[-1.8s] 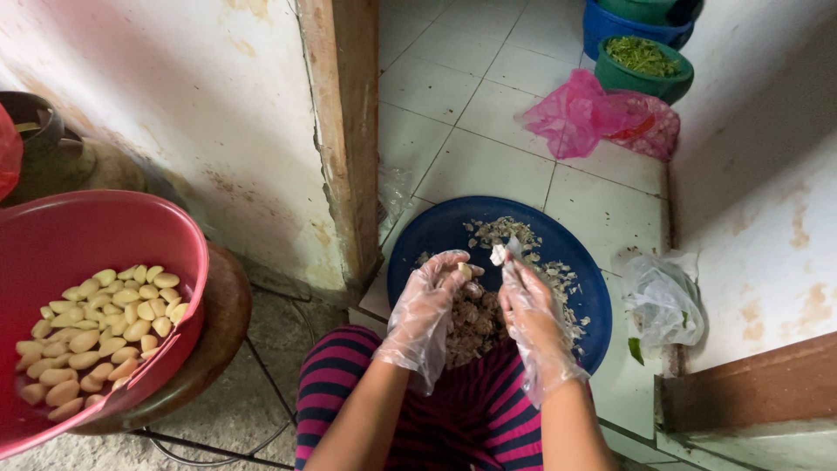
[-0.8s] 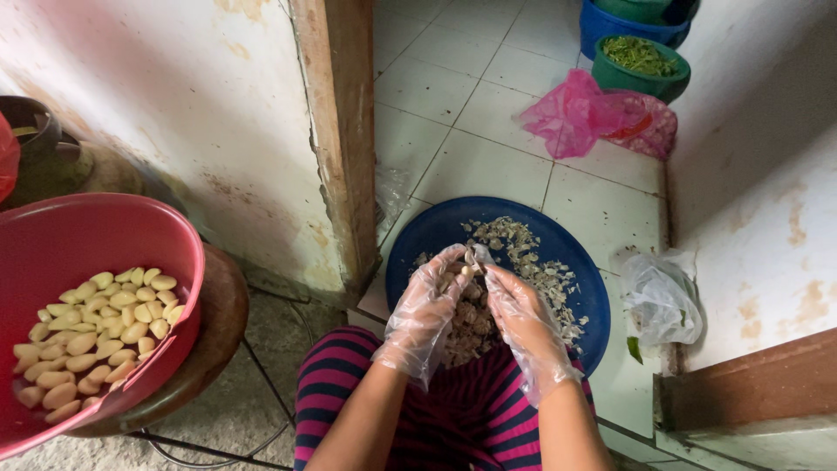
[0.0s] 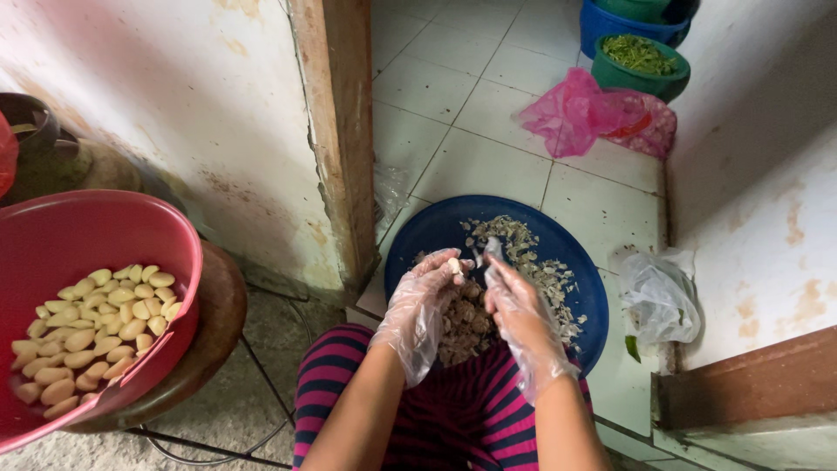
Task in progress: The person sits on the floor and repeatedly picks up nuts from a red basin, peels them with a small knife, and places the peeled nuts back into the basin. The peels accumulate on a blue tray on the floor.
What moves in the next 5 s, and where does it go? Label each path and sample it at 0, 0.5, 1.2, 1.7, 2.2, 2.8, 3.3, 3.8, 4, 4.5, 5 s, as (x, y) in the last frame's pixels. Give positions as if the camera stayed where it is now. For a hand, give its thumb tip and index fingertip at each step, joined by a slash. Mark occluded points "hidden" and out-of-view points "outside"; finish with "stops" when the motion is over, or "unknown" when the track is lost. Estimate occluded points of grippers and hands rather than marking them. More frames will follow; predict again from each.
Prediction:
small knife: (485, 254) (455, 268) (456, 265) (467, 262) (478, 269) (466, 269) (446, 267) (429, 284) (442, 285) (478, 270) (469, 264)
garlic clove: (454, 266) (457, 273) (455, 271) (458, 274) (449, 279) (432, 272) (331, 232) outside hidden hidden hidden
left hand: (467, 239)/(470, 227) (470, 238)/(477, 234) (464, 237)/(469, 230) (473, 254)/(473, 240) (463, 253)/(465, 245) (447, 241)/(449, 234) (336, 224)/(336, 210) (235, 314)/(210, 217) (379, 320)/(395, 250) (436, 258)/(435, 240) (456, 262)/(450, 239)
right hand: (489, 282)/(485, 258) (468, 290)/(457, 258) (464, 286)/(455, 260) (474, 271)/(464, 256) (480, 283)/(475, 261) (474, 280)/(462, 281) (438, 274)/(449, 302) (424, 298)/(429, 315) (438, 298)/(449, 324) (459, 283)/(457, 268) (488, 272)/(470, 258)

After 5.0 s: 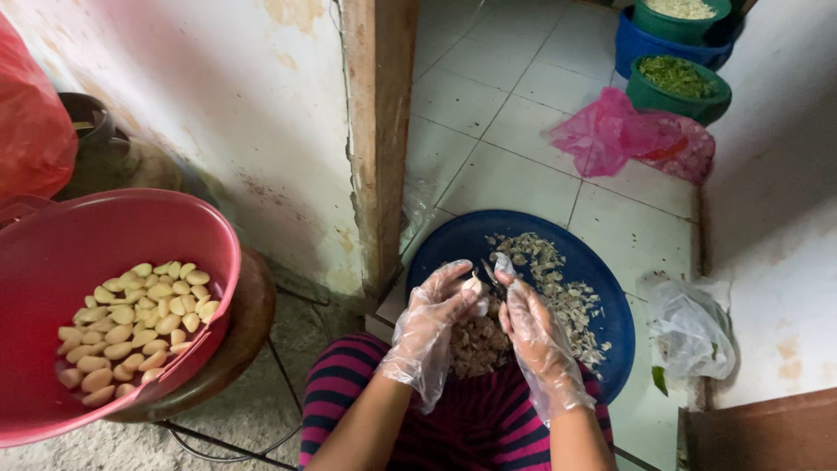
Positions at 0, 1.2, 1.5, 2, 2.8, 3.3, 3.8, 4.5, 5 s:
small knife: (493, 279) (468, 298) (464, 303) (468, 295) (500, 296) (496, 284) (508, 282) (493, 286) (479, 294)
garlic clove: (473, 285) (470, 294) (467, 300) (473, 308) (485, 316) (483, 303) (481, 301) (484, 301) (477, 300)
left hand: (482, 276)/(476, 251) (470, 283)/(482, 293) (473, 286)/(483, 304) (477, 291)/(491, 307) (485, 302)/(497, 306) (499, 313)/(497, 284) (492, 290)/(499, 277) stops
right hand: (513, 288)/(495, 273) (481, 320)/(477, 287) (480, 322)/(476, 295) (481, 311)/(481, 296) (513, 307)/(492, 311) (507, 295)/(487, 301) (521, 296)/(497, 299) (506, 316)/(505, 287) (491, 315)/(485, 294)

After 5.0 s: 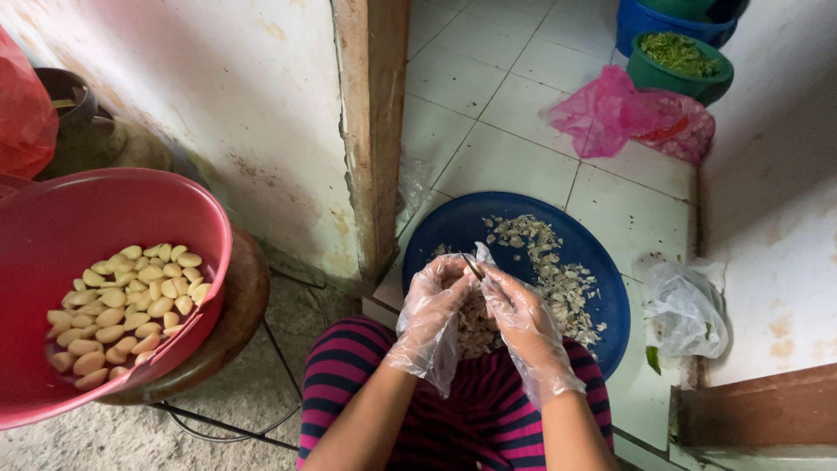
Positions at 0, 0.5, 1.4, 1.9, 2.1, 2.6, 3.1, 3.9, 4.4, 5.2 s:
left hand: (490, 256)/(487, 244) (485, 254)/(481, 246) (479, 259)/(479, 249) (475, 251)/(475, 243) (475, 257)/(476, 247) (468, 247)/(478, 242) (461, 246)/(470, 234) (462, 250)/(472, 241) (466, 255)/(479, 242) (480, 252)/(487, 240)
right hand: (484, 288)/(478, 266) (481, 276)/(478, 262) (477, 279)/(470, 262) (482, 275)/(475, 259) (477, 277)/(474, 258) (486, 276)/(471, 259) (471, 279)/(461, 257) (476, 279)/(461, 258) (485, 275)/(469, 267) (489, 279)/(476, 262)

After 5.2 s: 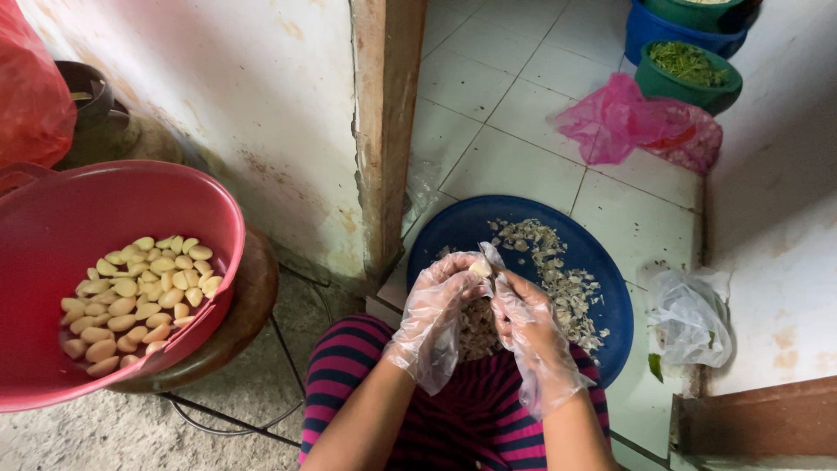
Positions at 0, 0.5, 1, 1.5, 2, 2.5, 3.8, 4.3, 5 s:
small knife: (490, 270) (489, 270) (504, 259) (512, 260) (474, 246) (509, 274) stops
garlic clove: (480, 268) (477, 268) (476, 269) (446, 261) hidden hidden hidden hidden hidden
left hand: (490, 251)/(497, 240) (488, 249)/(492, 243) (490, 249)/(493, 230) (456, 246)/(454, 230) (141, 219)/(102, 171) (466, 293)/(466, 230) (510, 256)/(507, 251) (505, 258)/(505, 255) (512, 258)/(513, 251)
right hand: (497, 280)/(484, 262) (495, 290)/(486, 263) (509, 273)/(496, 262) (510, 264)/(499, 249) (480, 260)/(467, 247) (514, 287)/(494, 267) (519, 294)/(503, 265) stops

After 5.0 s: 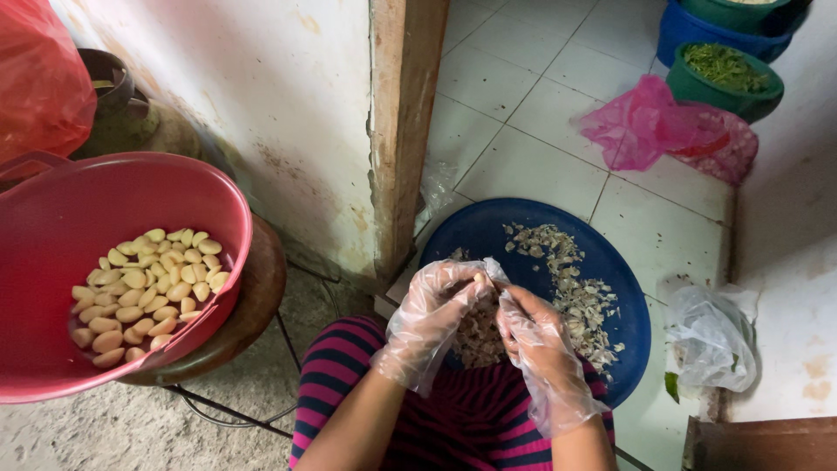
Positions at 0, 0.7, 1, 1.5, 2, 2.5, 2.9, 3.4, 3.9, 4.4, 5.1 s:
small knife: (497, 287) (488, 281) (485, 282) (497, 275) (502, 267) (489, 275) (486, 268) (501, 273) (527, 267) (546, 278) (598, 306)
garlic clove: (485, 281) (483, 279) (481, 281) (484, 273) (484, 275) (487, 270) (481, 271) (494, 278) (497, 282) (413, 255) hidden
left hand: (492, 280)/(495, 271) (498, 271)/(501, 266) (497, 270)/(502, 265) (494, 270)/(500, 261) (490, 269)/(498, 259) (490, 260)/(503, 251) (486, 259)/(503, 253) (500, 264)/(507, 254) (509, 264)/(512, 250) (417, 265)/(413, 239) (517, 285)/(520, 288)
right hand: (502, 307)/(491, 284) (500, 316)/(492, 280) (495, 310)/(486, 282) (502, 292)/(491, 273) (512, 293)/(505, 275) (498, 303)/(494, 270) (496, 290)/(494, 265) (506, 290)/(500, 274) (535, 281)/(524, 268) (541, 263)/(530, 285) (610, 318)/(593, 321)

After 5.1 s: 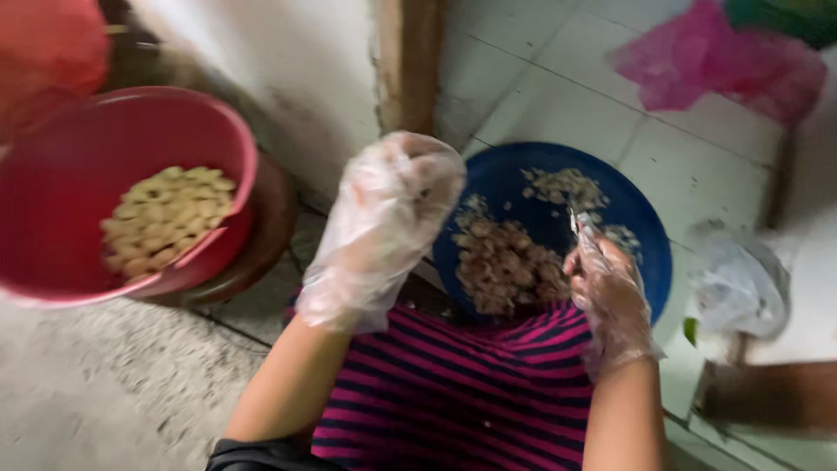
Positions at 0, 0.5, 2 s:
small knife: (574, 222) (622, 222) (642, 218)
unpeeled garlic bulb: hidden (533, 201) (567, 185)
left hand: (457, 172)/(457, 173) (518, 194)/(528, 192) (599, 190)/(598, 157)
right hand: (584, 233)/(569, 237) (626, 238)/(616, 229) (649, 234)/(640, 222)

